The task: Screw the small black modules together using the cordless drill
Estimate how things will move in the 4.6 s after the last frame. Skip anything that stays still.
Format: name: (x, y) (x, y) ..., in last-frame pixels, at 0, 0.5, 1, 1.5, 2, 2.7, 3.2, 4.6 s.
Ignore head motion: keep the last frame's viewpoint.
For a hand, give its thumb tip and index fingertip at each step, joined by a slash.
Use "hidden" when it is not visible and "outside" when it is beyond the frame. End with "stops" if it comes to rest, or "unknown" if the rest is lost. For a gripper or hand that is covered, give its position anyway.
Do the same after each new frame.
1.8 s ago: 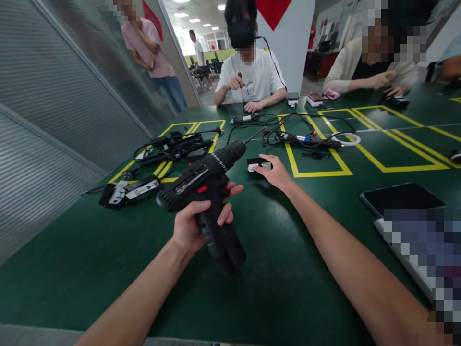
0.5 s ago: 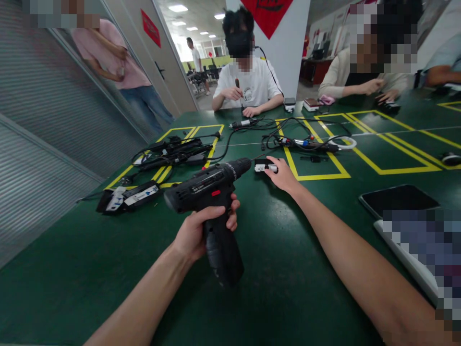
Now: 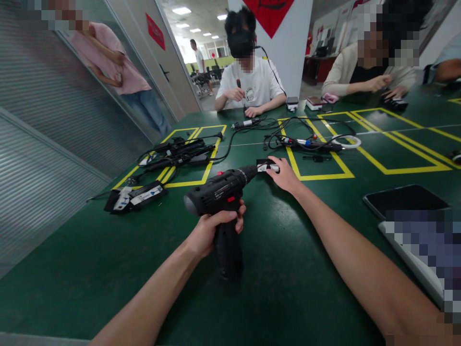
black cordless drill: (224, 200) (225, 201) (225, 200) (228, 200) (228, 199) (231, 199) (229, 199) (235, 194)
left hand: (235, 214)/(243, 203) (238, 213)/(244, 204) (238, 211)/(245, 203) (245, 209)/(247, 204) (247, 210)/(247, 206) (249, 211)/(248, 207) (247, 211)/(247, 206) (251, 206)/(251, 201)

